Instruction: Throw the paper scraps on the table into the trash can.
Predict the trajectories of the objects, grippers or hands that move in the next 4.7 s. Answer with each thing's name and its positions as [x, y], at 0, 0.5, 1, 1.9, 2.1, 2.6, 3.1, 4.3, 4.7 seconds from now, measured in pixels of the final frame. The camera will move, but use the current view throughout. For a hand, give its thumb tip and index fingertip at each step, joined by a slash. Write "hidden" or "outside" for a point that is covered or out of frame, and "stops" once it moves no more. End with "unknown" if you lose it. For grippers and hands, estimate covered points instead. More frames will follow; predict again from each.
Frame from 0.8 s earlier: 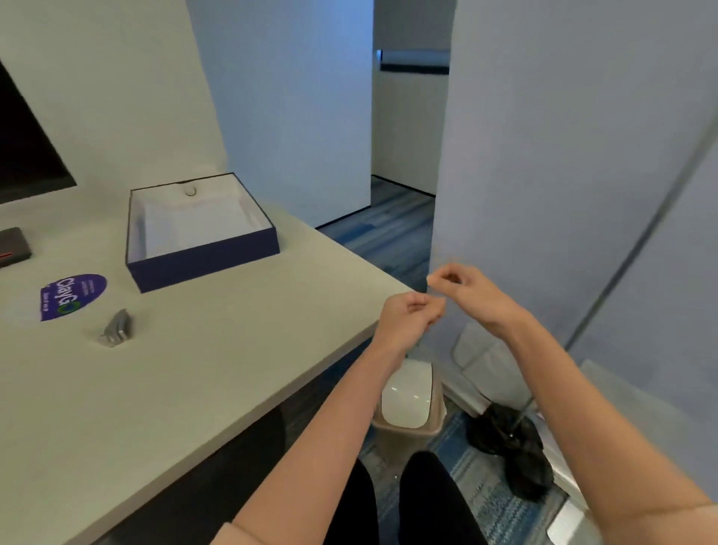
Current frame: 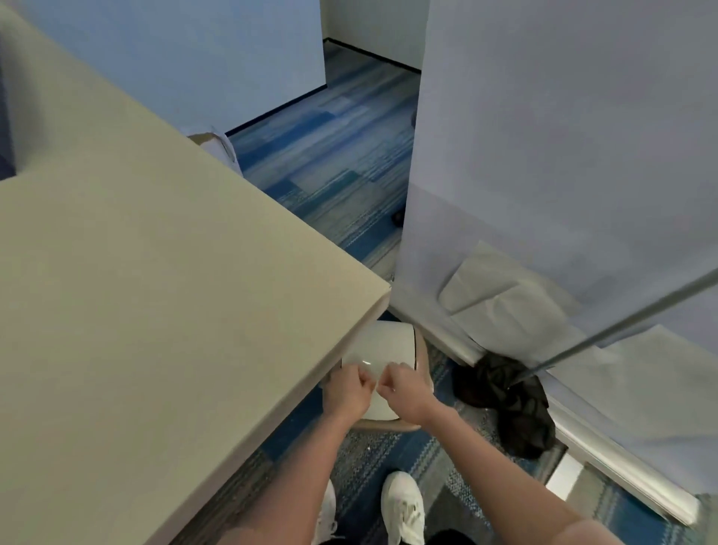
white swing lid of the trash can: [379, 360] [387, 345] [388, 342] [384, 417] stops
right hand: [381, 383]/[382, 384] [394, 380]/[385, 384] [390, 376]/[385, 372] [624, 145]/[583, 147] unknown

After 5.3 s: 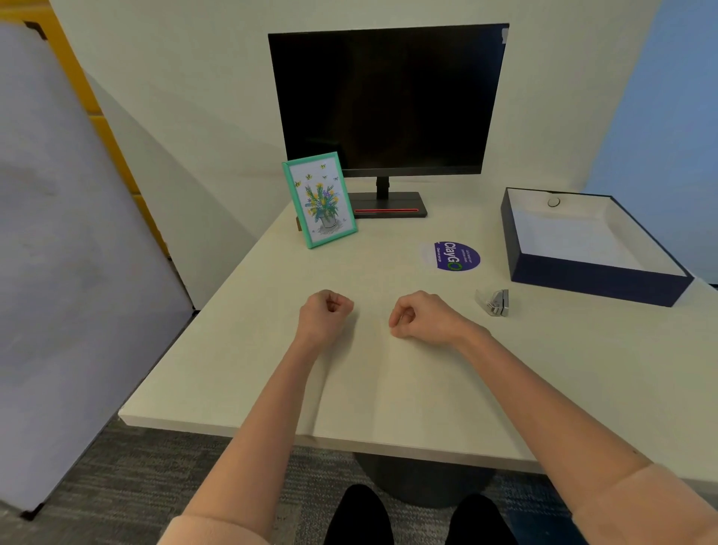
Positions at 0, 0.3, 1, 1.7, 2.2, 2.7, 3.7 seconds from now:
left hand: [348, 303]/[348, 307] [350, 304]/[349, 308] [350, 306]/[350, 309] [438, 302]/[436, 302] outside outside outside
right hand: [394, 332]/[391, 328] [395, 327]/[391, 328] [412, 317]/[407, 323] [494, 307]/[491, 311] outside outside outside

